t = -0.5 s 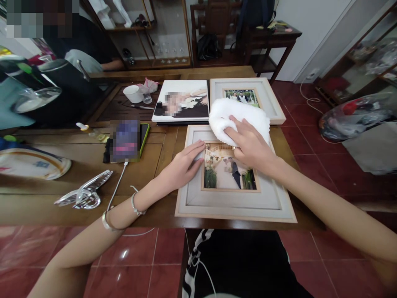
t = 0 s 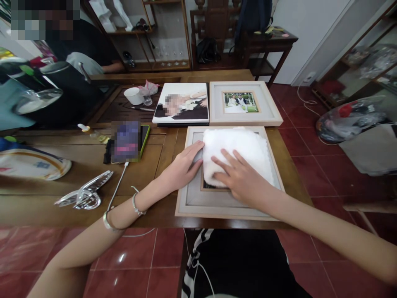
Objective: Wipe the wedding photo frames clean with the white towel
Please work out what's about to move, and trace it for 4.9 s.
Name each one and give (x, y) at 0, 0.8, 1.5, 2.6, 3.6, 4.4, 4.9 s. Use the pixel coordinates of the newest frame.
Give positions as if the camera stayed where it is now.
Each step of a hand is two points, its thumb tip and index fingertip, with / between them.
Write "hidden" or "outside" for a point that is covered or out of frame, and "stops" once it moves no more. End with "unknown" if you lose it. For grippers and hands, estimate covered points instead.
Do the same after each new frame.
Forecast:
white towel: (237, 156) (246, 143) (225, 161) (253, 77) (274, 109) (262, 165) (257, 151)
left hand: (201, 160)/(206, 144) (201, 159)/(206, 144) (198, 155)/(200, 133) (203, 159)/(209, 149) stops
right hand: (232, 182)/(213, 177) (246, 164)/(225, 151) (216, 188)/(200, 186) (243, 131)/(223, 122) (287, 134)/(274, 124) (258, 191)/(239, 185) (250, 173)/(234, 160)

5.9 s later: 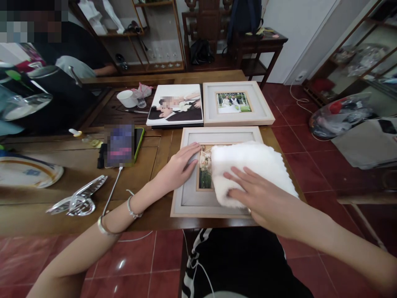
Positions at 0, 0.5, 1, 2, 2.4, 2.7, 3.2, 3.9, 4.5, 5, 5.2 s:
white towel: (251, 172) (244, 161) (231, 131) (237, 135) (221, 134) (220, 174) (243, 152) (225, 130) (267, 178) (245, 140) (239, 123)
left hand: (198, 160)/(204, 148) (198, 161)/(204, 149) (198, 160)/(204, 149) (197, 160)/(203, 145) (192, 153)/(195, 138) (190, 151)/(195, 138) (196, 159)/(203, 155) stops
right hand: (249, 201)/(227, 194) (241, 186)/(219, 175) (227, 152)/(209, 143) (237, 157)/(216, 145) (213, 155)/(198, 151) (209, 199)/(201, 200) (264, 168)/(240, 167) (225, 147)/(207, 146) (270, 207)/(238, 201) (241, 160)/(222, 147) (233, 145)/(217, 129)

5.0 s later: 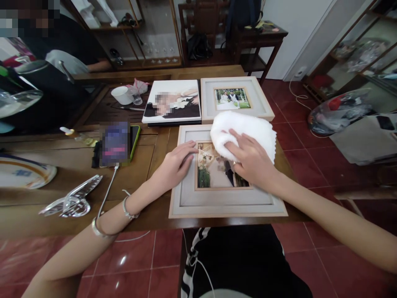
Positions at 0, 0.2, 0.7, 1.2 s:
white towel: (244, 137) (237, 120) (219, 156) (244, 192)
left hand: (193, 156)/(200, 153) (193, 156)/(200, 153) (186, 148)/(190, 138) (187, 149)/(189, 138)
right hand: (240, 158)/(221, 145) (231, 143)/(215, 126) (216, 175)/(199, 176) (249, 222)/(221, 221)

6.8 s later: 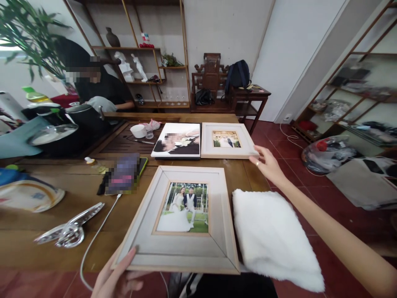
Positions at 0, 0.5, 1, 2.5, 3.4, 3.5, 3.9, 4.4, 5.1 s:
white towel: (274, 235) (274, 229) (277, 185) (235, 175) (239, 177) (239, 167) (238, 190) (239, 213) (235, 187)
framed garden wedding photo with green lawn: (185, 208) (190, 204) (209, 201) stops
left hand: (145, 254)/(136, 245) (153, 245)/(146, 235) (173, 224)/(169, 206) (188, 188)/(193, 177) stops
right hand: (250, 158)/(252, 148) (252, 260)/(254, 257) (286, 216)/(275, 216) (228, 191)/(218, 185) (231, 192)/(223, 183) (230, 180)/(224, 170) (224, 210)/(214, 202) (230, 245)/(216, 236) (223, 208)/(212, 200)

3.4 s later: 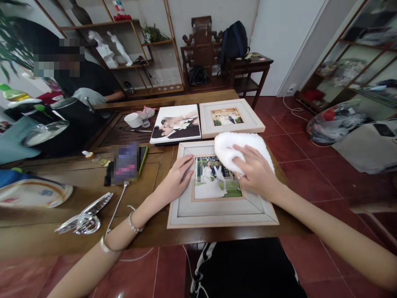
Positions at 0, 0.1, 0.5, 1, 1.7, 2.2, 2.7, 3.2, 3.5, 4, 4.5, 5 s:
white towel: (244, 154) (243, 144) (244, 166) (247, 188) (241, 164) (247, 196) (242, 147) (256, 205) (248, 200) (246, 153) (248, 187) (241, 165)
right hand: (237, 169)/(228, 161) (236, 157)/(228, 148) (232, 187)/(221, 180) (240, 217)/(226, 211) (230, 185)/(219, 179) (245, 226)/(226, 222) (233, 162)/(220, 154) (243, 235)/(227, 229) (246, 232)/(225, 227) (236, 169)/(225, 161) (238, 217)/(222, 211) (230, 183)/(217, 177)

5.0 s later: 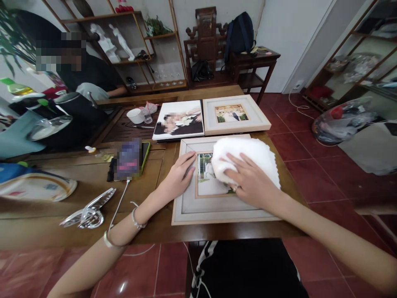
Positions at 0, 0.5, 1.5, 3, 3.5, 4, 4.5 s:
white towel: (246, 163) (241, 158) (240, 141) (234, 140) (240, 189) (233, 167) (229, 148)
right hand: (235, 181)/(221, 174) (229, 178)/(216, 173) (227, 159)/(215, 148) (228, 157)/(211, 149) (232, 219)/(212, 211) (230, 188)/(210, 183) (224, 167)/(207, 161)

